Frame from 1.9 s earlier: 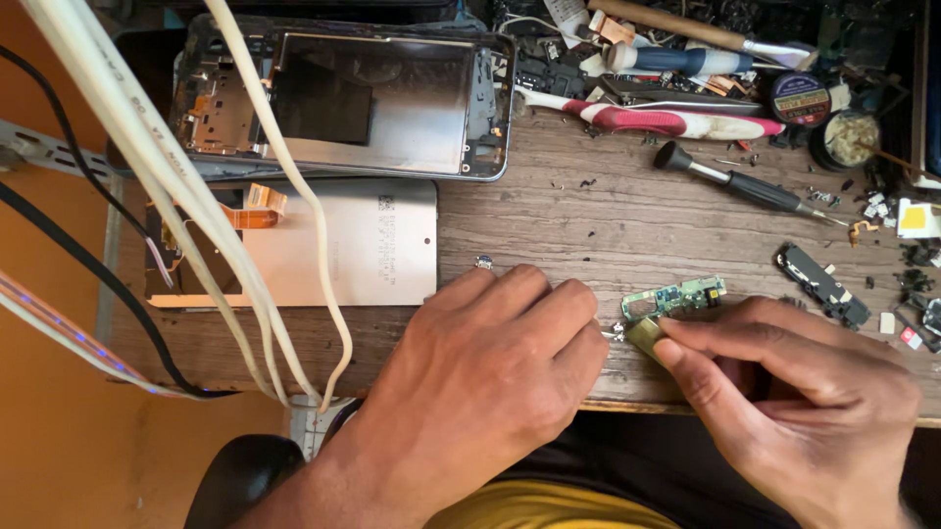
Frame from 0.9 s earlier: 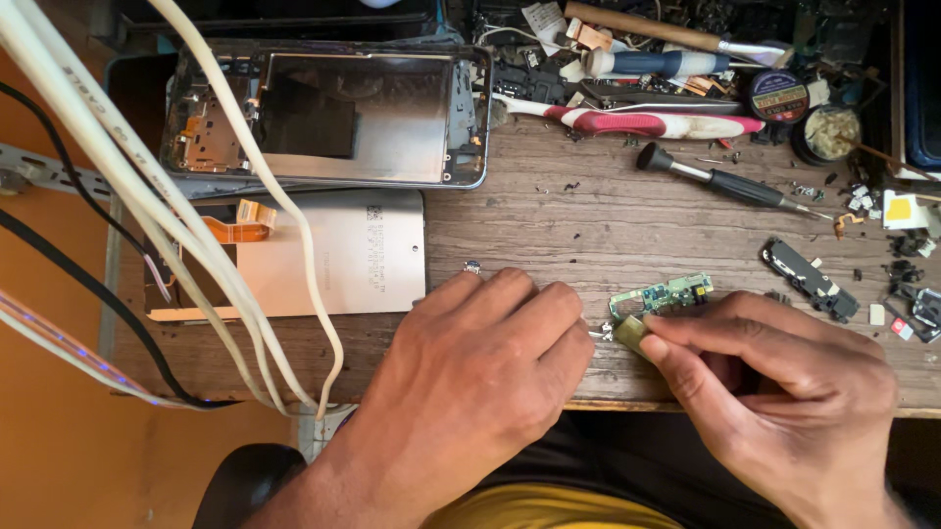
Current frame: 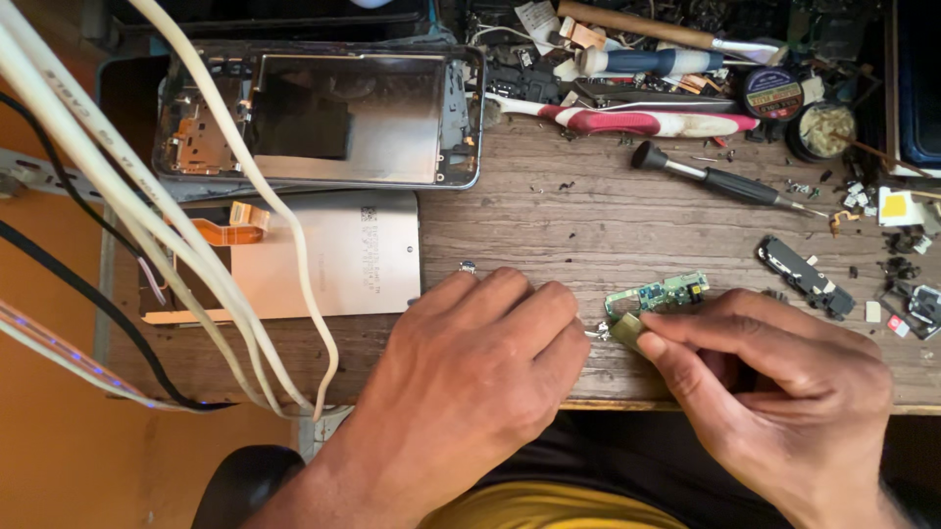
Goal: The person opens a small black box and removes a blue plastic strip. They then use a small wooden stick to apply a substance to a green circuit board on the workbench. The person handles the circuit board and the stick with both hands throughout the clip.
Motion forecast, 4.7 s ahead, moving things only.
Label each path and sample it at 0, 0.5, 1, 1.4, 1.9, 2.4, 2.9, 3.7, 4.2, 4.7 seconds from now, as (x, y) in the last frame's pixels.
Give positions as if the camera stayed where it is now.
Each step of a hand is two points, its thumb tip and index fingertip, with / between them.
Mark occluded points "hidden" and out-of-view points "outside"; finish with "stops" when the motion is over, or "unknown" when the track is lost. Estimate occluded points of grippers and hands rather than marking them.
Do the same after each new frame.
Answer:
small silver charging connector: (603, 331) (601, 332) (602, 332) (604, 331) (602, 333) (602, 331) (606, 333) (612, 335) (622, 342) (624, 341)

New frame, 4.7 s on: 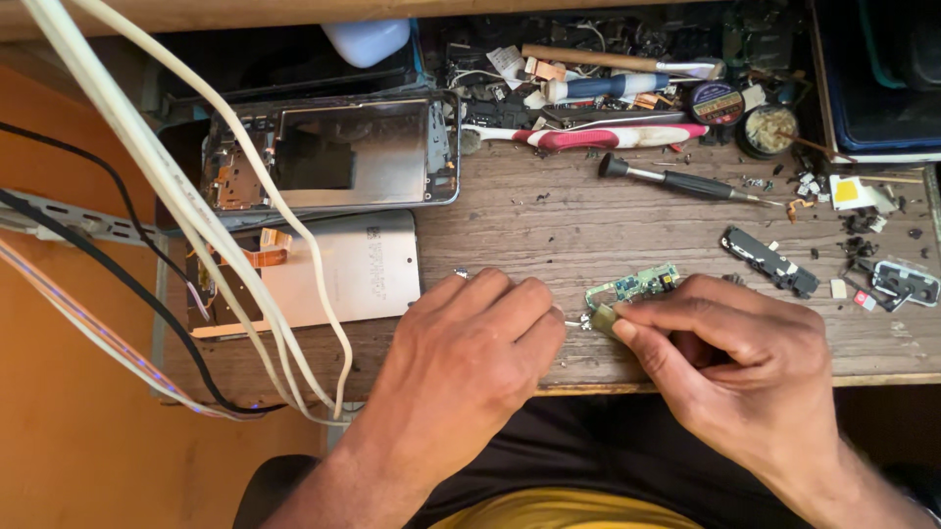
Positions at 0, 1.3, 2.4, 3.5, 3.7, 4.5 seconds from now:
left hand: (541, 354)/(533, 345) (539, 348)/(530, 345) (536, 351)/(532, 339) (528, 353)/(541, 316) stops

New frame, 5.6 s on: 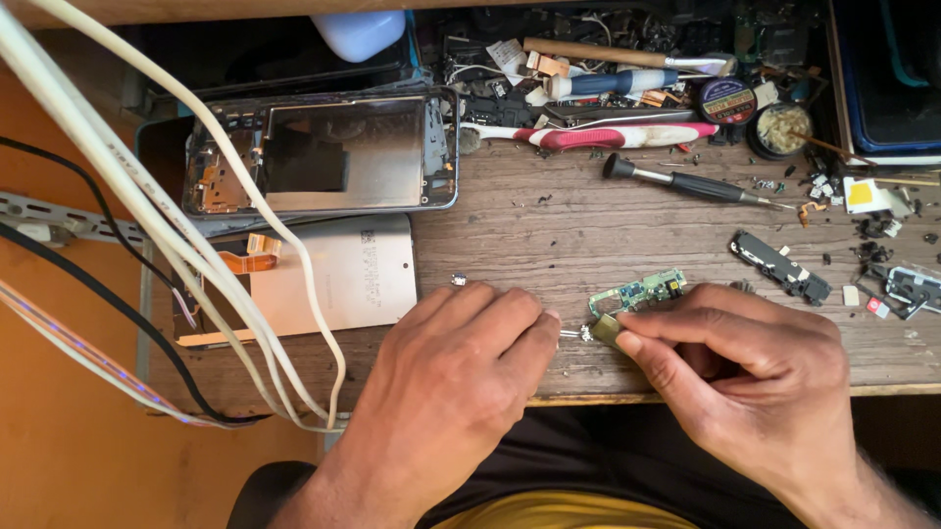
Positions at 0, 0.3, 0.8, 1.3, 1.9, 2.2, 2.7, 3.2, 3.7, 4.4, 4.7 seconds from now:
left hand: (531, 362)/(547, 326) (532, 367)/(545, 331) (532, 366)/(543, 337) (535, 364)/(544, 338) (537, 363)/(542, 339) (537, 363)/(542, 339) (536, 366)/(542, 339) (537, 363)/(541, 342) stops

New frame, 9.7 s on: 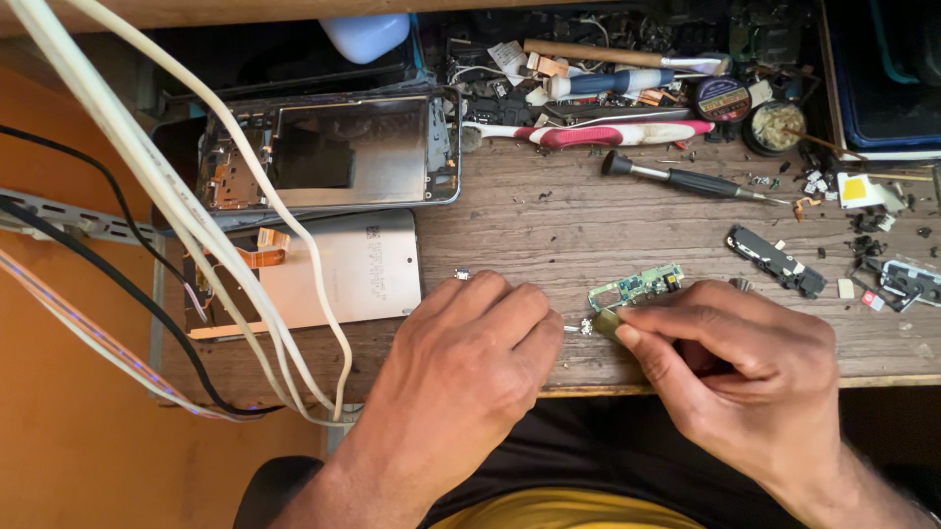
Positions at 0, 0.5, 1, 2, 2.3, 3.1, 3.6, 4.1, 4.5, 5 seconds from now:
flat razor blade: (606, 323) (756, 255) (634, 236) (643, 227) stops
metal tweezers: (570, 328) (573, 327) (572, 329) (573, 327) (580, 337) (588, 340) (588, 338) (580, 340) (571, 336) (575, 331)
small silver charging connector: (585, 326) (590, 328) (590, 333) (588, 327) (597, 338) (607, 342) (606, 341) (598, 342) (586, 338) (590, 331)
thin wooden stick: (820, 141) (820, 141) (820, 141) (820, 141) (844, 139) (911, 134) (922, 143) (917, 120) (694, 344) (634, 331)
left hand: (540, 359)/(541, 338) (539, 357)/(549, 330) (537, 360)/(547, 333) (538, 360)/(547, 337) (532, 373)/(556, 336) (534, 366)/(565, 334) (536, 363)/(563, 330) (530, 369)/(559, 333) (533, 365)/(542, 345) (542, 358)/(546, 341)
right hand: (630, 332)/(630, 315) (786, 260)/(789, 241) (668, 250)/(666, 227) (633, 405)/(643, 385) (806, 401)/(865, 370) (893, 176)/outside (908, 149)/outside (940, 127)/outside (747, 336)/(751, 317) (678, 332)/(680, 314)

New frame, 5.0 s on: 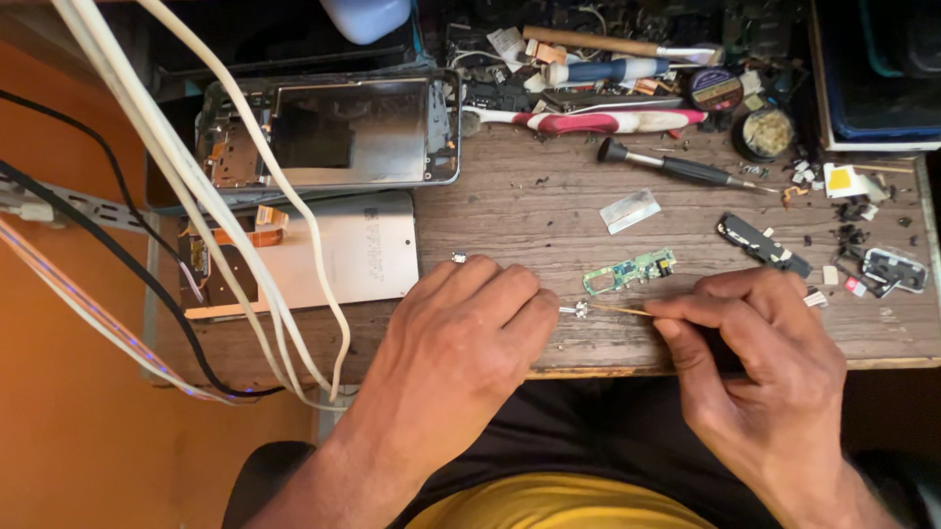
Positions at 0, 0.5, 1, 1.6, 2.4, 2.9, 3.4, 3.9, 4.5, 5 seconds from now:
metal tweezers: (566, 310) (563, 308) (563, 308) (562, 311) (569, 305) (791, 172) (849, 117) (840, 124) (716, 183) (588, 313)
small silver charging connector: (581, 310) (576, 307) (574, 308) (573, 309) (587, 315) hidden hidden hidden hidden (612, 313)
thin wooden stick: (623, 310) (617, 311) (613, 313) (620, 314) (712, 295) (910, 159) (909, 126) (912, 139) (768, 245) (669, 318)
left hand: (534, 336)/(538, 320) (535, 333)/(535, 319) (533, 334)/(533, 321) (530, 337)/(529, 326) (528, 330)/(549, 299) (779, 207)/(765, 162) (817, 169)/(798, 131) (814, 171)/(784, 141) (717, 224)/(706, 177) (533, 338)/(567, 301)
right hand: (664, 314)/(666, 296) (662, 318)/(662, 297) (655, 320)/(657, 302) (652, 317)/(654, 303) (744, 294)/(759, 281) (915, 171)/outside (910, 162)/(917, 146) (927, 156)/outside (908, 242)/(930, 238) (708, 330)/(718, 306)

